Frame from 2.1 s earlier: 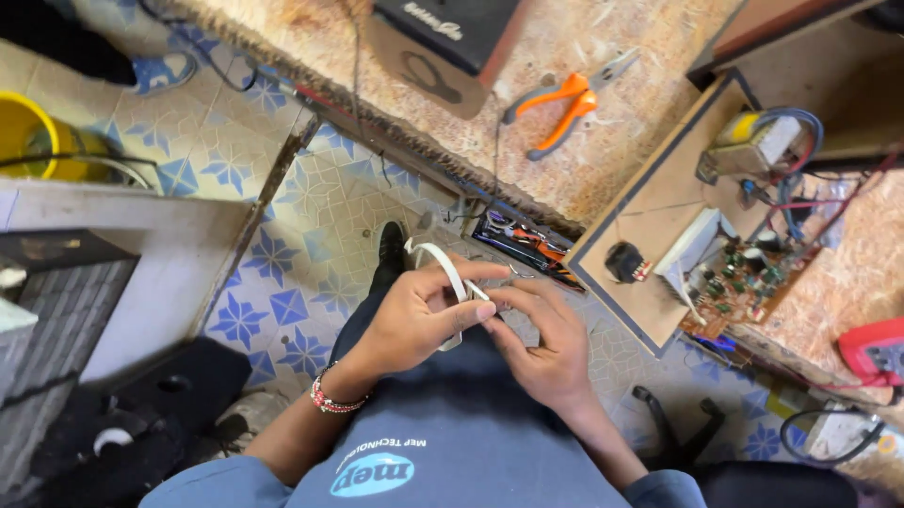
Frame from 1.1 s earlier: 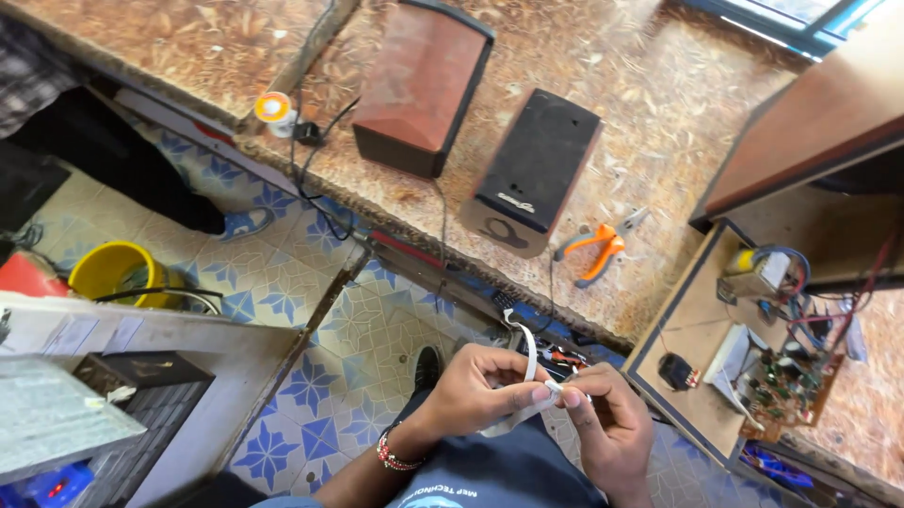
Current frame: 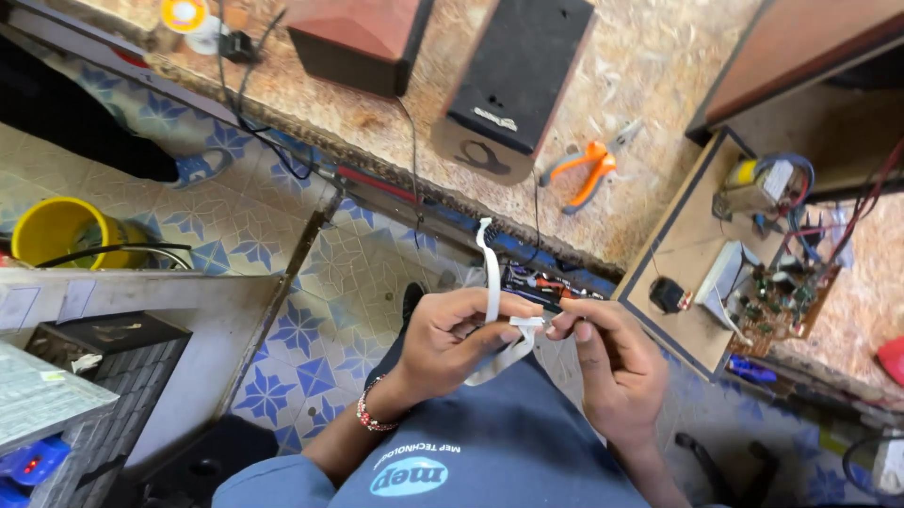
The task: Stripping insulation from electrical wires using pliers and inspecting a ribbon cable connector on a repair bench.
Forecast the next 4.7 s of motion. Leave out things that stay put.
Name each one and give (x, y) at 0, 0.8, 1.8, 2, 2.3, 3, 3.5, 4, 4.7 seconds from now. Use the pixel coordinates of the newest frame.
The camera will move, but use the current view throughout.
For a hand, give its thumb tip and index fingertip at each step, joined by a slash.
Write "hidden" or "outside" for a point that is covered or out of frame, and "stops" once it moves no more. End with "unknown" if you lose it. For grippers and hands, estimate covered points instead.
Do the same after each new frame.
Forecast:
white ribbon cable with connectors: (506, 327) (509, 336) (491, 315) (492, 315) (491, 315) (516, 319) (525, 332) (530, 319) (526, 322)
left hand: (516, 330)/(531, 315) (520, 338)/(528, 316) (515, 321)/(516, 318) (513, 321)/(513, 315) (511, 320)/(510, 315) (514, 324)/(517, 324) (531, 332)/(535, 324) (541, 330)/(541, 325) (536, 332)/(532, 330)
right hand: (581, 329)/(564, 313) (554, 360)/(558, 340) (542, 342)/(548, 333) (542, 340)/(546, 329) (541, 338)/(544, 327) (551, 329)/(544, 323) (558, 333)/(555, 327) stops

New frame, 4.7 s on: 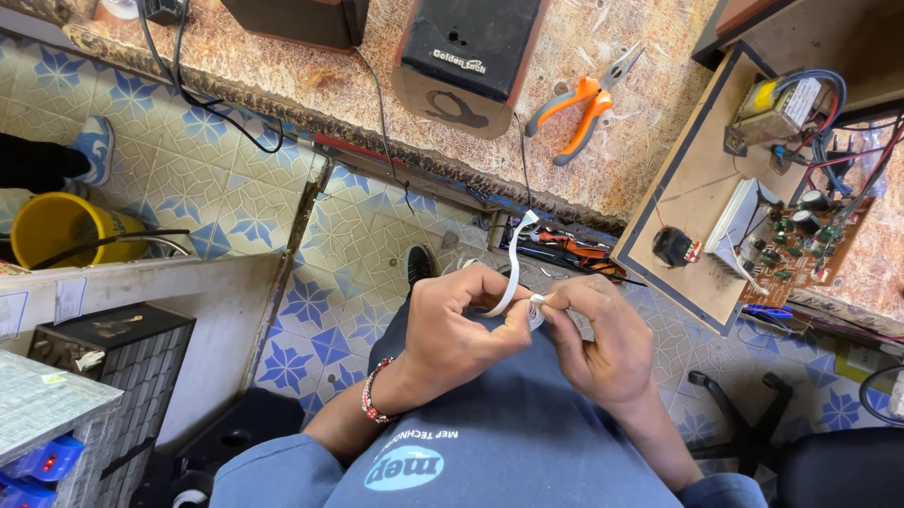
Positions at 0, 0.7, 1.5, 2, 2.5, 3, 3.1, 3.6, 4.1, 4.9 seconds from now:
white ribbon cable with connectors: (513, 294) (510, 291) (495, 284) (501, 287) (500, 288) (501, 290) (499, 286) (513, 284) (521, 293) (525, 294)
left hand: (524, 304)/(520, 302) (539, 306)/(535, 300) (516, 283)/(511, 286) (523, 295)/(517, 293) (524, 291)/(513, 295) (526, 294)/(521, 291) (522, 290)/(516, 288) (532, 290)/(525, 284) (532, 287)/(536, 280) (548, 309)/(542, 296)
right hand: (547, 306)/(549, 301) (550, 303)/(557, 300) (544, 304)/(548, 300) (544, 296)/(544, 289) (534, 293)/(541, 291) (539, 289)/(548, 290) (539, 292)/(548, 291) (549, 301)/(547, 284) (572, 296)/(565, 288) (573, 296)/(565, 285)

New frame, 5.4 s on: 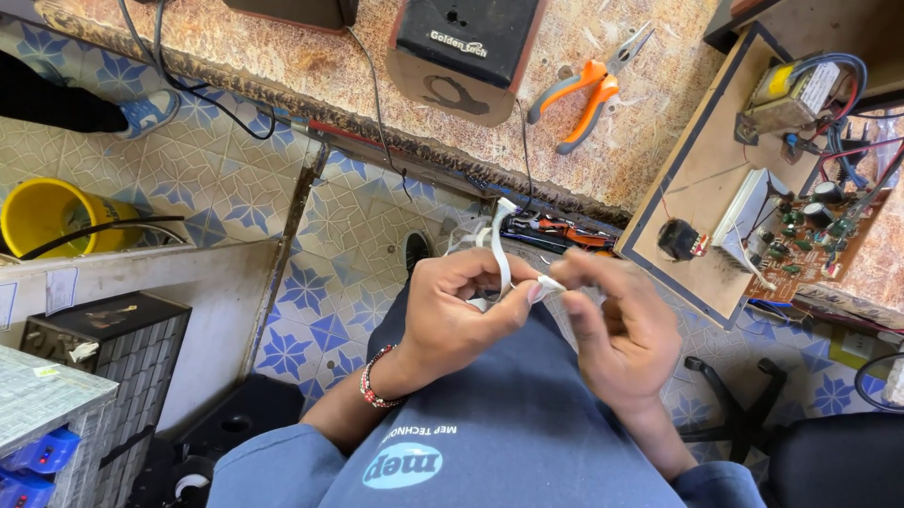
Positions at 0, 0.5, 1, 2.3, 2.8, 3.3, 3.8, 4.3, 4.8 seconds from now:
small metal tweezers: hidden hidden hidden hidden hidden (606, 308) (599, 307) (556, 291) (543, 287)
left hand: (536, 290)/(533, 277) (528, 278)/(528, 274) (529, 282)/(525, 272) (530, 290)/(535, 290) (531, 290)/(530, 293) (553, 303)/(552, 279) (546, 298)/(543, 287) (529, 280)/(524, 274) (525, 278)/(524, 273)
right hand: (576, 292)/(578, 256) (561, 301)/(565, 286) (561, 295)/(562, 283) (562, 303)/(558, 292) (566, 300)/(554, 293) (575, 291)/(564, 293) (567, 292)/(556, 288) (562, 309)/(567, 295) (550, 298)/(554, 284)

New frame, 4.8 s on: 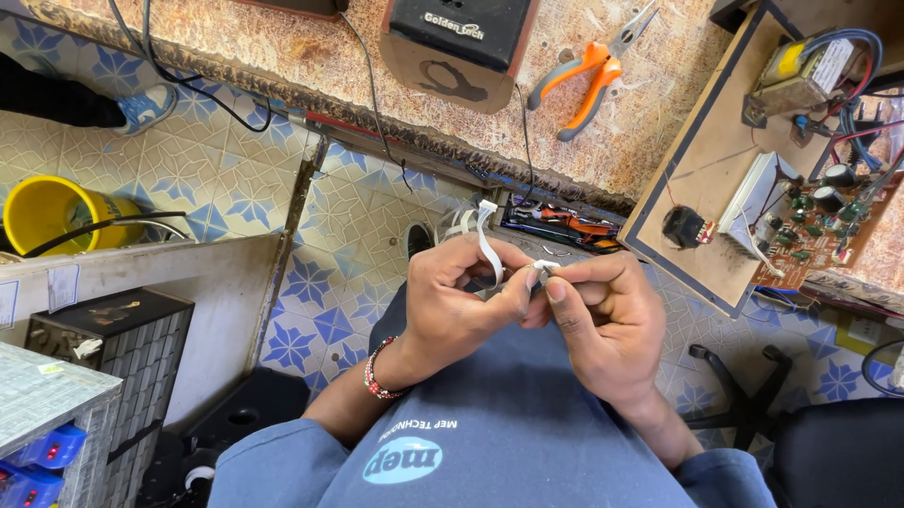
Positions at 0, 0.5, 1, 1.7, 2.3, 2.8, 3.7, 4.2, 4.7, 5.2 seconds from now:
white ribbon cable with connectors: (500, 270) (508, 269) (506, 270) (507, 273) (517, 276) (521, 286) (513, 276) (520, 263) (516, 264) (525, 309)
small metal tweezers: (545, 278) (556, 285) (553, 281) (555, 283) (612, 281) (605, 294) (592, 291) (595, 275) (593, 272) hidden
left hand: (526, 269)/(525, 264) (540, 277)/(536, 276) (542, 271)/(535, 267) (540, 279)/(535, 275) (547, 286)/(544, 271) (555, 282)/(556, 271) (534, 271)/(529, 277) (534, 264)/(530, 275) (532, 267)/(537, 258) (521, 279)/(537, 251)
right hand: (552, 288)/(557, 274) (555, 287)/(556, 275) (561, 289)/(561, 275) (563, 288)/(569, 274) (600, 280)/(580, 262) (571, 278)/(565, 272) (560, 269)/(551, 279) (561, 242)/(555, 261) (563, 254)/(558, 276) (558, 261)/(554, 282)

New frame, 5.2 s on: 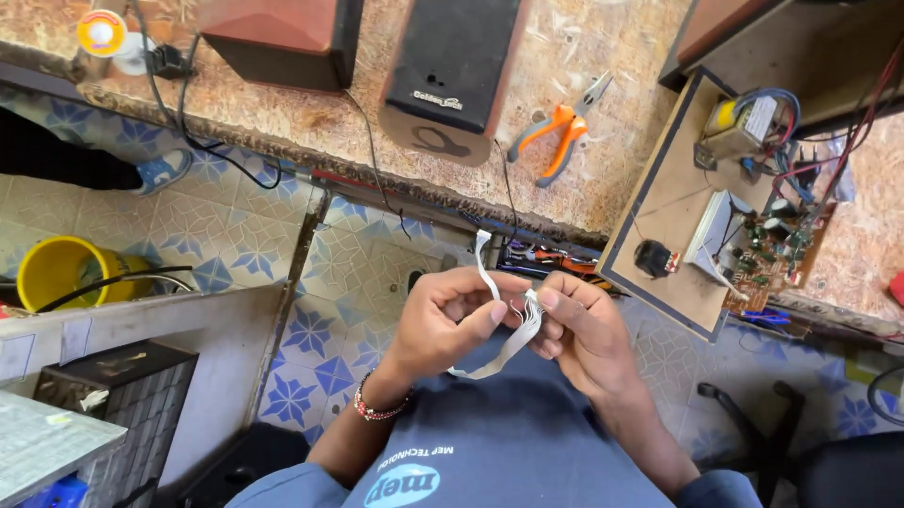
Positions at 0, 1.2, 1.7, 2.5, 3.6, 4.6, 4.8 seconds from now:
white ribbon cable with connectors: (514, 336) (501, 336) (500, 336) (498, 338) (497, 350) (497, 334) (495, 327)
left hand: (508, 307)/(521, 283) (510, 317)/(503, 309) (509, 314)/(501, 308) (507, 316)/(501, 309) (507, 332)/(500, 328) (511, 320)/(512, 308) (515, 324)/(515, 307)
right hand: (542, 291)/(540, 312) (531, 302)/(528, 313) (528, 303)/(526, 314) (527, 306)/(524, 319) (523, 324)/(522, 334) (530, 320)/(529, 327) (533, 318)/(531, 323)

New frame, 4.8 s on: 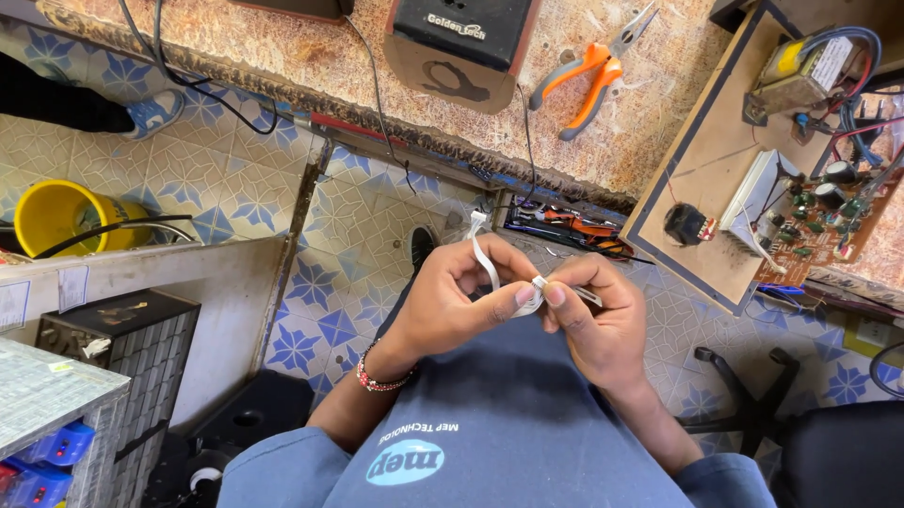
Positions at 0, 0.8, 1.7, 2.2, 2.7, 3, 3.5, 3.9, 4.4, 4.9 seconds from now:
white ribbon cable with connectors: (511, 294) (497, 279) (485, 246) (469, 226) (461, 229) (434, 171) (448, 118) stops
small metal tweezers: (585, 295) (591, 292) (542, 280) (542, 266) (523, 255) (480, 197) (482, 166) (484, 143) stops
left hand: (535, 292)/(535, 273) (538, 285)/(532, 267) (504, 270)/(508, 247) (506, 253)/(510, 232) (494, 260)/(497, 247) (450, 202)/(442, 186) (458, 142)/(457, 127) (464, 140)/(458, 125) (459, 142)/(455, 128) (460, 147)/(456, 133)
right hand: (553, 286)/(549, 290) (550, 282)/(550, 283) (513, 269)/(513, 259) (511, 255)/(516, 245) (494, 259)/(495, 252) (452, 192)/(456, 188) (510, 144)/(498, 119) (505, 153)/(495, 140) (496, 148)/(496, 145) (491, 149)/(491, 144)

